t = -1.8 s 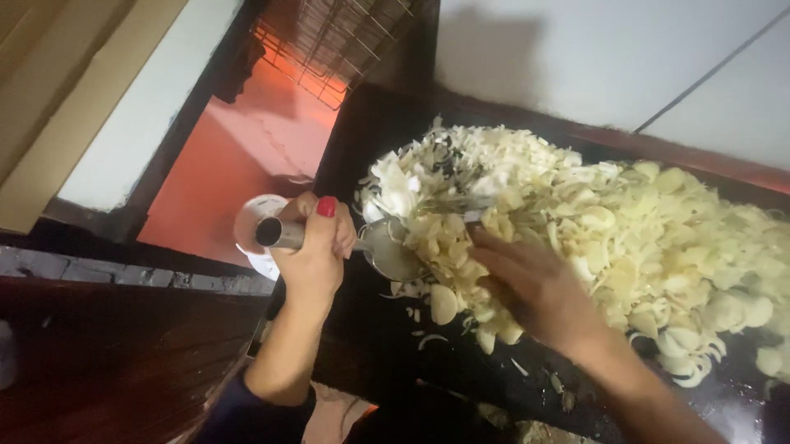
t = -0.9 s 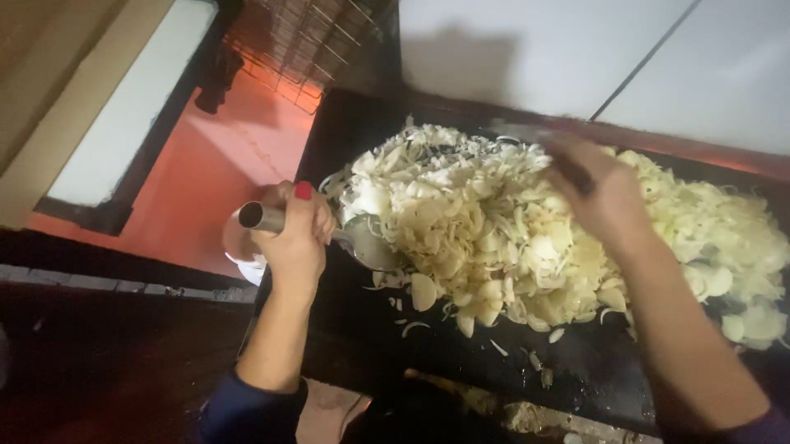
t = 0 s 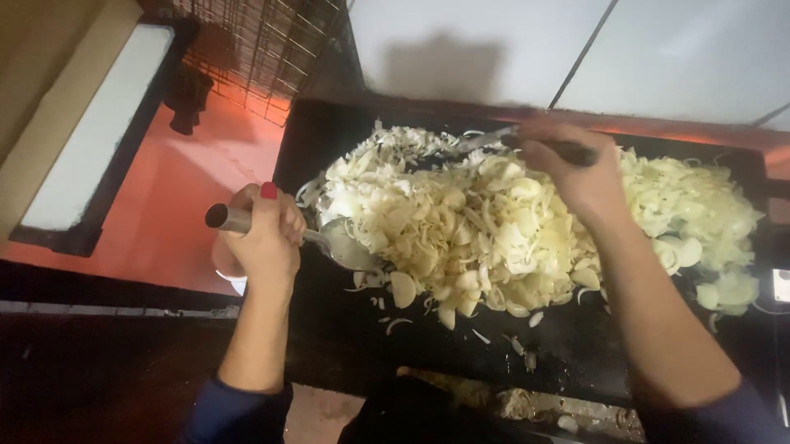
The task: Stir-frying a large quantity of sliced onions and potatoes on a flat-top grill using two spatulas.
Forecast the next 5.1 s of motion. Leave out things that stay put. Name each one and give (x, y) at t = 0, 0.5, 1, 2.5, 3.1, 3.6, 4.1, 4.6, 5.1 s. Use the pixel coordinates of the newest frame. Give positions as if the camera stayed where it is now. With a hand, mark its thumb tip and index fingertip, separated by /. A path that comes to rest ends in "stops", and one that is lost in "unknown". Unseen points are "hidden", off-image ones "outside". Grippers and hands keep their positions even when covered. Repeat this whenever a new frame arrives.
long-handled steel scoop spatula: (312, 237) (313, 237) (317, 237) (215, 234) (427, 324) (313, 352) (340, 282) (391, 199) (310, 318)
wide flat spatula with dark handle: (509, 136) (564, 218) (638, 182) (616, 352) (592, 351) (509, 385) (473, 273) (473, 210) (478, 270)
pile of sliced onions and potatoes: (518, 222) (524, 226) (551, 239) (560, 236) (551, 248) (544, 248) (542, 238) (548, 228) (517, 230)
left hand: (272, 185)/(269, 212) (269, 188)/(266, 213) (270, 186)/(260, 209) (94, 253)/(127, 272) (377, 287)/(375, 310) (247, 350)/(248, 371) (295, 256)/(287, 272) (373, 135)/(369, 162) (249, 299)/(250, 322)
right hand: (526, 150)/(521, 136) (603, 256)/(592, 241) (671, 219)/(664, 207) (640, 404)/(631, 385) (613, 416)/(610, 396) outside/(528, 429) (491, 303)/(486, 292) (490, 220)/(487, 206) (515, 306)/(505, 306)

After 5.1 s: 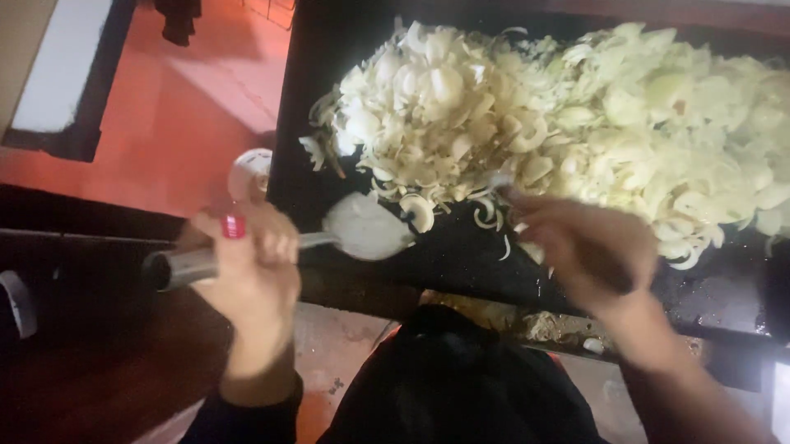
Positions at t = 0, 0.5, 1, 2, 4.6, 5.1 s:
long-handled steel scoop spatula: (311, 241) (353, 223) (364, 224) (356, 226) hidden (542, 254)
wide flat spatula with dark handle: (502, 185) (451, 210) (469, 219) (460, 233) (654, 304) (669, 288)
pile of sliced onions and potatoes: (555, 130) (526, 140) (516, 141) (519, 147) (641, 131) (655, 160)
left hand: (239, 218)/(246, 245) (336, 209)/(329, 225) (351, 192)/(343, 217) (334, 197)/(330, 216) unknown
right hand: (544, 225)/(532, 225) (463, 232)/(451, 220) (476, 250)/(470, 241) (473, 274)/(471, 267) (690, 335)/(674, 333) (718, 320)/(697, 315)

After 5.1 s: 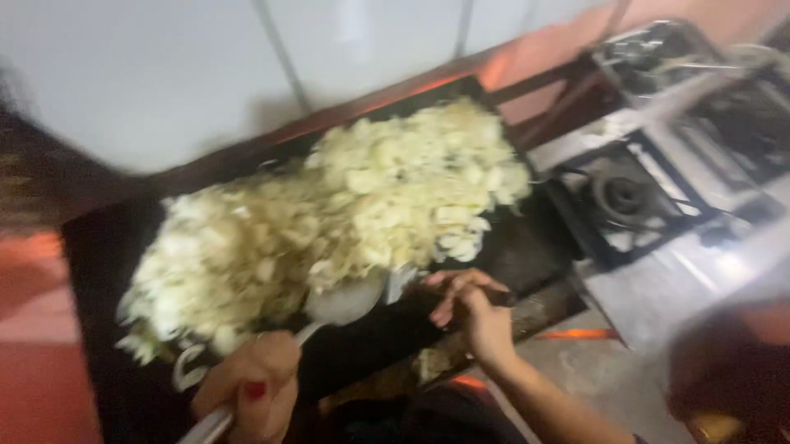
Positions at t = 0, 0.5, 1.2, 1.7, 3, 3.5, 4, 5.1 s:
long-handled steel scoop spatula: (305, 333) (176, 321) (274, 372) (295, 337) (213, 392) (317, 334) (283, 268) outside
wide flat spatula with dark handle: (422, 285) (375, 194) (448, 305) (369, 290) (469, 313) (417, 299) (418, 231) (355, 258)
pile of sliced onions and potatoes: (333, 222) (313, 221) (315, 221) (320, 228) (307, 232) (312, 228) (303, 218) (284, 244)
left hand: (248, 395)/(272, 392) (113, 342)/(164, 343) (271, 419)/(275, 428) (320, 325)/(311, 339) (146, 424)/(176, 422) (338, 370)/(334, 379) (256, 264)/(270, 278) outside
right hand: (459, 285)/(448, 290) (379, 190)/(374, 195) (482, 321)/(473, 334) (371, 302)/(372, 310) (513, 333)/(498, 339) (439, 320)/(431, 323) (455, 212)/(450, 228) (369, 234)/(371, 252)

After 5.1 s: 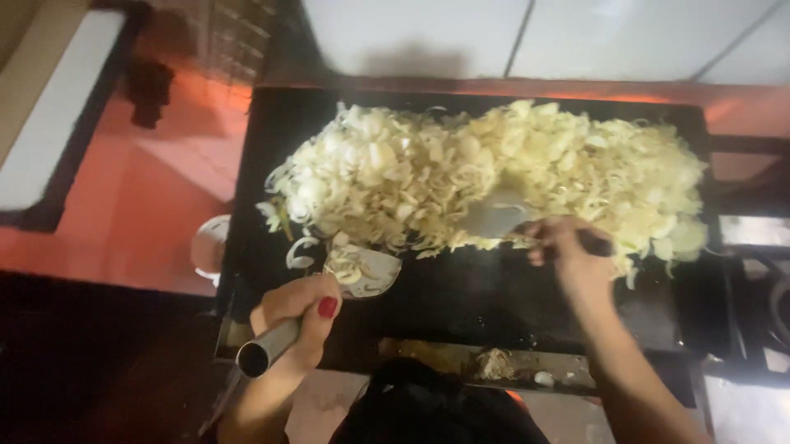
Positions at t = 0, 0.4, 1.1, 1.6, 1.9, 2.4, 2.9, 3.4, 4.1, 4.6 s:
long-handled steel scoop spatula: (333, 291) (317, 285) (319, 272) (330, 290) (316, 288) (290, 313) (306, 320) (311, 316) (315, 334) (327, 340)
wide flat spatula with dark handle: (528, 227) (459, 182) (390, 185) (375, 158) (344, 187) (458, 232) (442, 241) (397, 176) (385, 182) (384, 183)
pile of sliced onions and potatoes: (488, 179) (481, 183) (457, 183) (443, 189) (462, 193) (451, 188) (454, 184) (451, 181) (459, 179) (459, 179)
left hand: (329, 288)/(330, 301) (311, 312)/(301, 331) (289, 308)/(274, 297) (293, 331)/(291, 337) (274, 331)/(272, 335) (228, 350)/(226, 365) (270, 354)/(269, 370) (276, 354)/(272, 367) (284, 359)/(273, 367) (304, 367)/(291, 378)
right hand: (559, 213)/(548, 232) (493, 171)/(484, 190) (407, 188)/(399, 198) (385, 150)/(377, 161) (356, 189)/(350, 196) (494, 249)/(483, 260) (470, 260)/(462, 271) (416, 195)/(407, 200) (397, 200)/(390, 210) (395, 201)/(389, 209)

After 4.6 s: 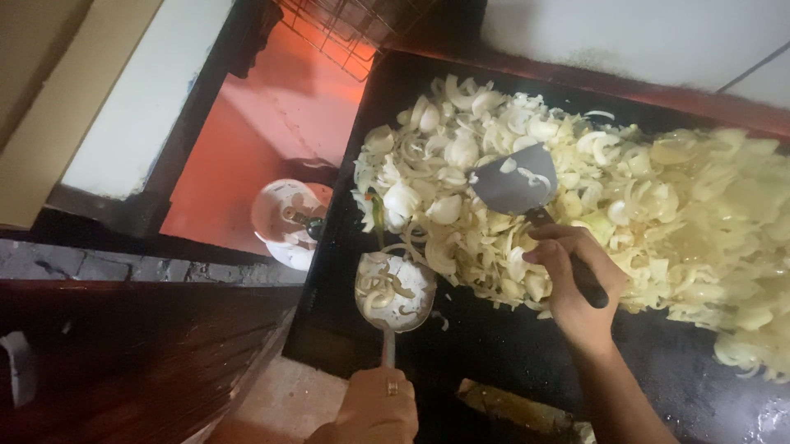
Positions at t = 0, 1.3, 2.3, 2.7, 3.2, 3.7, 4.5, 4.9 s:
long-handled steel scoop spatula: (389, 349) hidden (426, 379) (426, 379) (426, 379) (426, 379) (379, 358) (401, 354)
wide flat spatula with dark handle: (538, 217) (583, 286) (617, 325) (618, 325) (619, 321) (594, 330) (623, 403) (600, 348)
pile of sliced onions and potatoes: (578, 210) (578, 210) (578, 210) (578, 210) (578, 210) (578, 210) (578, 210) (603, 223)
right hand: (548, 244)/(537, 251) (629, 334)/(612, 345) (668, 392)/(645, 398) (672, 390)/(649, 395) (672, 391)/(646, 392) (651, 396)/(628, 402) outside (638, 378)/(611, 367)

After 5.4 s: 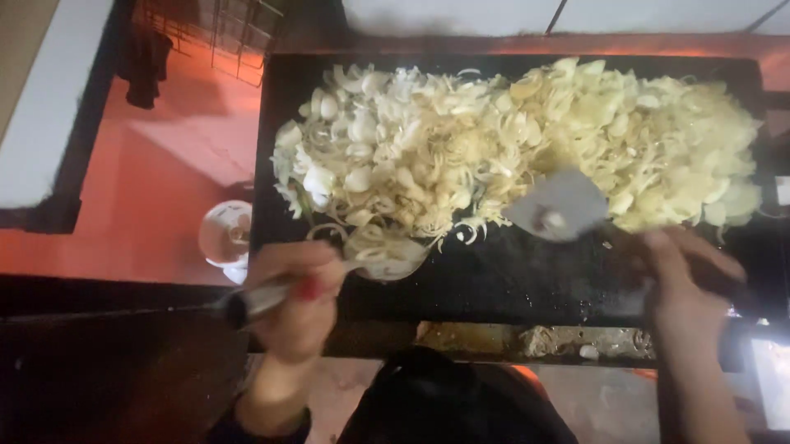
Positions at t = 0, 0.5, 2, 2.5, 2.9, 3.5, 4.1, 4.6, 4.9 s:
long-handled steel scoop spatula: (346, 266) (289, 248) (305, 248) (286, 244) (384, 177) (290, 155) (366, 273) (431, 227) (438, 231)
wide flat spatula with dark handle: (607, 231) (532, 228) (635, 259) (702, 282) (555, 157) (712, 208) (571, 280) (545, 185) (527, 197)
pile of sliced onions and potatoes: (512, 154) (507, 163) (497, 154) (499, 165) (498, 154) (509, 156) (508, 161) (506, 152) (503, 157)
left hand: (312, 274)/(309, 260) (257, 252)/(248, 256) (272, 258)/(274, 279) (230, 256)/(242, 277) (375, 134)/(369, 159) (270, 120)/(261, 125) (349, 277)/(341, 295) (432, 190)/(426, 205) (451, 201)/(442, 217)
right hand: (650, 235)/(637, 240) (547, 233)/(536, 243) (708, 263)/(689, 275) (728, 300)/(737, 308) (574, 129)/(566, 142) (789, 200)/(761, 214) (625, 299)/(607, 299) (556, 155)/(557, 166) (536, 180)/(539, 183)

